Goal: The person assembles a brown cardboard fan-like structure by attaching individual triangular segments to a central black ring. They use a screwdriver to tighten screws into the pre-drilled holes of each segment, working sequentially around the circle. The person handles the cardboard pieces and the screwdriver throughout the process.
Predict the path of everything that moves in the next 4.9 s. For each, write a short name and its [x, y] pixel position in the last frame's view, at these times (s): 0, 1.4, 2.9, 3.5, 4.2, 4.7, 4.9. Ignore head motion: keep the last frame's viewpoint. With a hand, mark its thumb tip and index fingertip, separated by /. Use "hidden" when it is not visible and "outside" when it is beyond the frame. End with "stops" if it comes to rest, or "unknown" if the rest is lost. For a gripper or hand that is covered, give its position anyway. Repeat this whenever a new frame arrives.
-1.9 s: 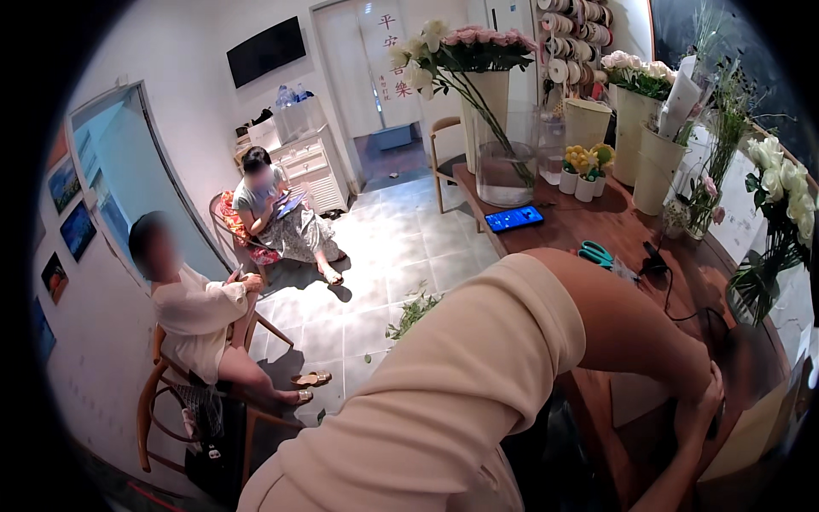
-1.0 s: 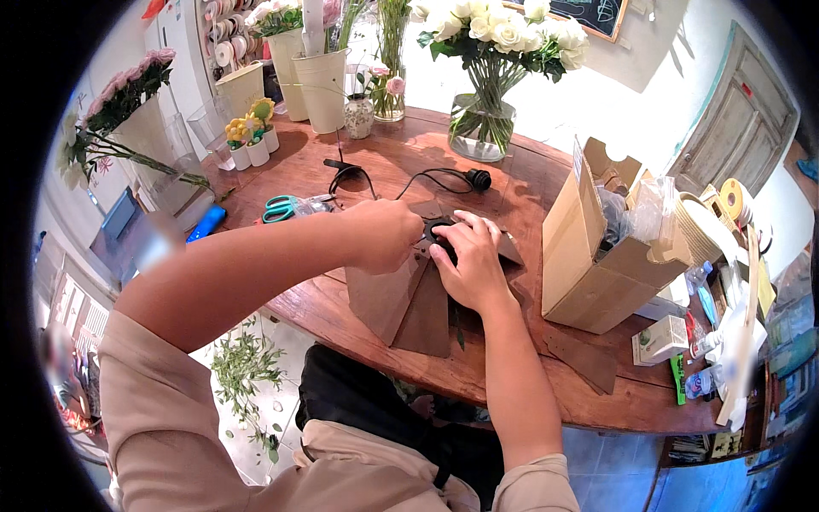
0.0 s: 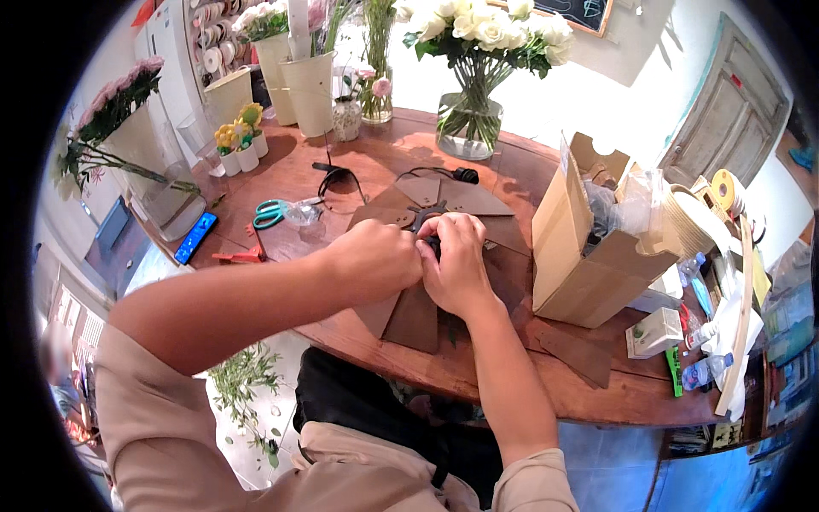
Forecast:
brown fan-shaped lampshade with black ring: [433, 243] [361, 131] [369, 118] [394, 104] [352, 110] [381, 113] [365, 123]
small screwdriver: hidden [300, 249] [326, 222] [350, 221] [346, 223] [371, 206] [358, 210]
left hand: [389, 272]/[386, 264] [295, 241]/[306, 243] [329, 250]/[326, 215] [343, 251]/[345, 219] [346, 225]/[360, 235] [369, 233]/[362, 224] [354, 231]/[351, 227]
right hand: [423, 243]/[423, 234] [355, 219]/[375, 248] [366, 225]/[373, 224] [392, 236]/[381, 240] [372, 203]/[378, 213] [382, 189]/[394, 216] [377, 192]/[393, 215]

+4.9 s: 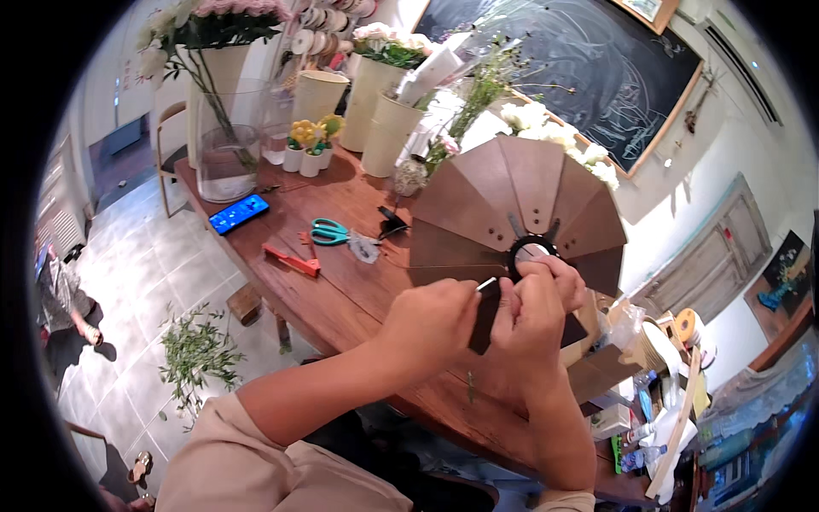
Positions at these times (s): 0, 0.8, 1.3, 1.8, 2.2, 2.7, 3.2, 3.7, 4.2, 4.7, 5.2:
brown fan-shaped lampshade with black ring: [521, 237] [468, 299] [475, 311] [481, 322] [495, 308] [536, 275] [550, 276] stops
small screwdriver: [481, 287] [512, 318] hidden hidden hidden [438, 333] [463, 330] [464, 331] [462, 334] [463, 323] [455, 319]
left hand: [473, 301]/[470, 296] [384, 297]/[405, 288] unknown
right hand: [506, 283]/[519, 304] [501, 308]/[510, 310] [532, 393]/[516, 396] [525, 391]/[506, 339] [499, 322]/[505, 296] [493, 310]/[511, 293] [498, 327]/[519, 313] [503, 326]/[524, 312] [493, 331]/[518, 317] [483, 330]/[502, 318] [480, 318]/[487, 312]

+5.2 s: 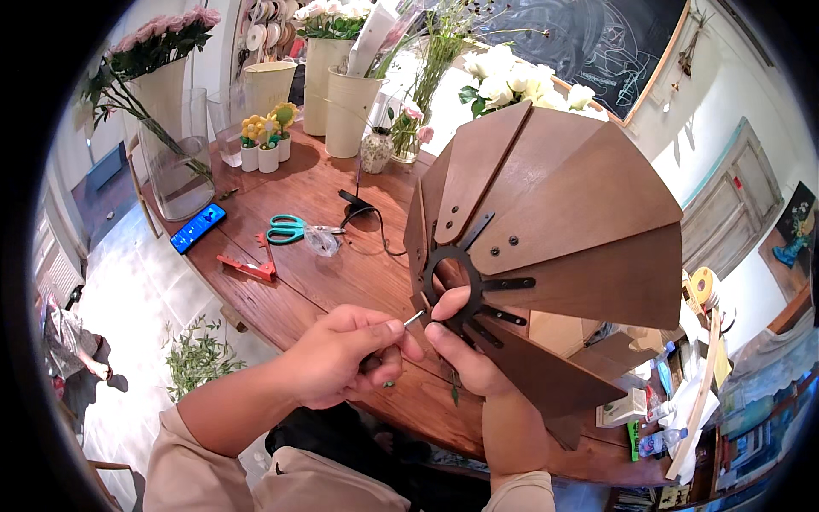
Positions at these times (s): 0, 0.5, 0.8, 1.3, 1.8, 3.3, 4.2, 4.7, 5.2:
brown fan-shaped lampshade with black ring: [522, 256] [518, 257] [515, 261] [516, 262] [521, 262] [507, 263] [510, 275] [507, 279] [501, 282]
small screwdriver: [404, 324] [395, 324] [398, 324] [402, 325] [406, 323] [420, 293] [404, 294] [400, 297] [415, 302]
left hand: [405, 328]/[407, 320] [387, 335]/[414, 313] [383, 328]/[406, 322] [391, 325]/[409, 330] [395, 317]/[407, 331] [393, 316]/[396, 297] [388, 306]/[374, 325] [358, 304]/[352, 295] [386, 315]/[375, 310]
right hand: [430, 323]/[437, 316] [433, 322]/[440, 307] [434, 325]/[444, 310] [437, 326]/[450, 309] [438, 325]/[449, 309] [465, 312]/[484, 290] [460, 381]/[479, 355] [454, 385]/[470, 357] [467, 373]/[487, 340]

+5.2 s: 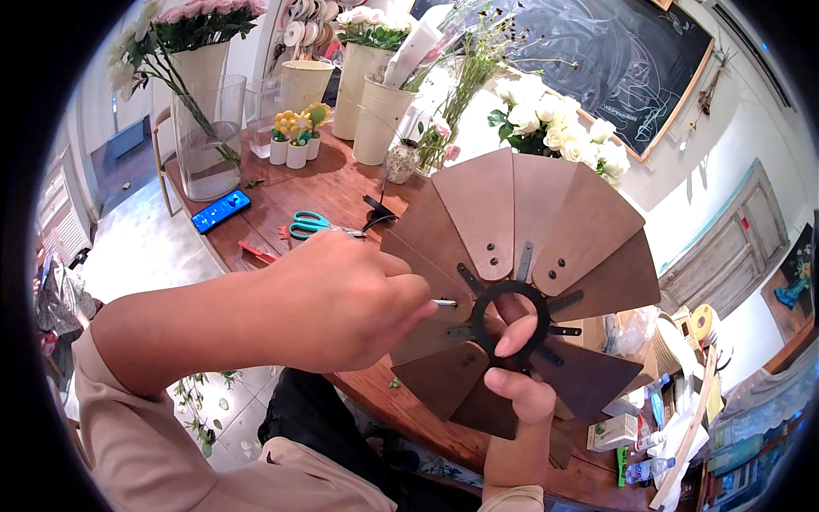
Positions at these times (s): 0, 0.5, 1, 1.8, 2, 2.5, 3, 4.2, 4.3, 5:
brown fan-shaped lampshade with black ring: [518, 294] [523, 295] [527, 292] [527, 297] [526, 295] [522, 296] [506, 300] [469, 331] [458, 326] [448, 344]
small screwdriver: [440, 303] [445, 304] [437, 301] [434, 309] [433, 308] [443, 300] [431, 269] [336, 303] [324, 292] [351, 269]
left hand: [412, 313]/[403, 307] [418, 313]/[406, 312] [418, 312]/[396, 319] [406, 320]/[377, 322] [393, 324]/[379, 313] [393, 311]/[373, 300] [411, 269]/[379, 269] [362, 301]/[345, 314] [355, 293]/[336, 306] [376, 281]/[354, 289]
right hand: [479, 375]/[501, 346] [485, 376]/[509, 347] [475, 378]/[498, 355] [459, 381]/[476, 366] [461, 380]/[476, 365] [470, 373]/[491, 350] [438, 407]/[450, 380] [395, 352]/[458, 306] [385, 354]/[453, 303] [410, 404]/[419, 377]

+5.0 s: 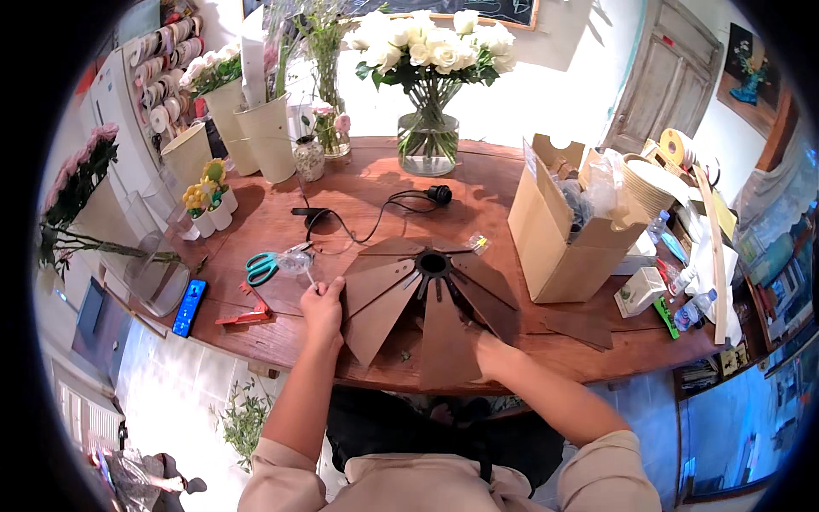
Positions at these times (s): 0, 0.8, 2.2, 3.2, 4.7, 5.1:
brown fan-shaped lampshade with black ring: [431, 294] [421, 290] [426, 287] [426, 287] [411, 287] [408, 290]
small screwdriver: [312, 282] [325, 267] [287, 254] [296, 254] [405, 344] [407, 344]
brown triangular panel: [581, 329] [581, 329] [581, 329] [596, 356] [398, 311] [400, 310]
left hand: [340, 278]/[325, 297] [336, 275]/[325, 289] [291, 259]/[290, 254] [294, 261]/[289, 260] [416, 360]/[393, 309] [417, 361]/[397, 311]
right hand: [433, 365]/[429, 337] [471, 359]/[466, 350] [565, 333]/[574, 315] [609, 322]/[604, 322] [426, 282]/[421, 258] [427, 283]/[420, 261]

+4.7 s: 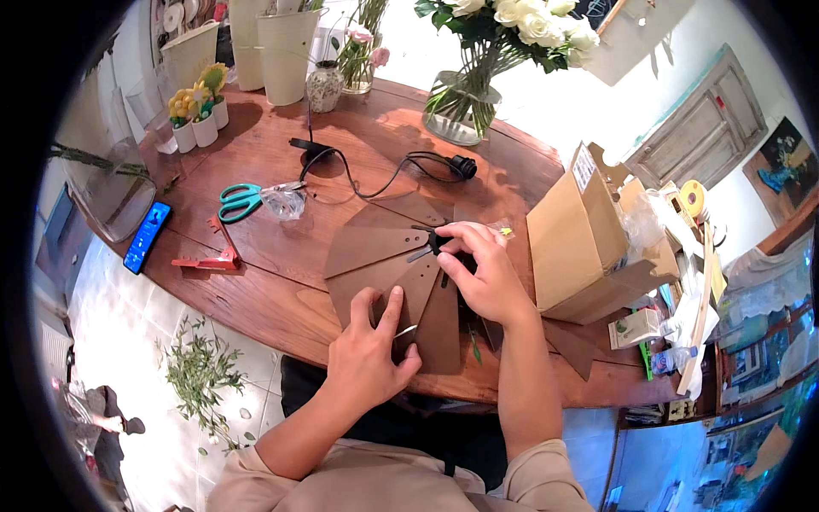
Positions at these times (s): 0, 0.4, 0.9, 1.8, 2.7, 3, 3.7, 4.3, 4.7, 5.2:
small screwdriver: [402, 333] [404, 334] [404, 331] [277, 197] [282, 192] [287, 189] [390, 258] [388, 277] [389, 286] [391, 279]
brown triangular panel: [407, 297] [410, 296] [411, 295] [402, 308] [402, 308] [402, 308] [400, 318] [397, 323] stops
left hand: [409, 352]/[398, 290] [411, 354]/[403, 294] [412, 353]/[404, 290] [283, 208]/[276, 203] [290, 202]/[279, 199] [293, 198]/[288, 192] [418, 273]/[415, 272] [408, 278]/[410, 271] stops
right hand: [442, 266]/[442, 237] [442, 267]/[441, 240] [445, 263]/[443, 238] [434, 260]/[435, 241] [433, 261]/[434, 241] [438, 264]/[439, 245] [439, 268]/[441, 248] [431, 263]/[434, 243] [428, 263]/[431, 242] [429, 262]/[426, 250]

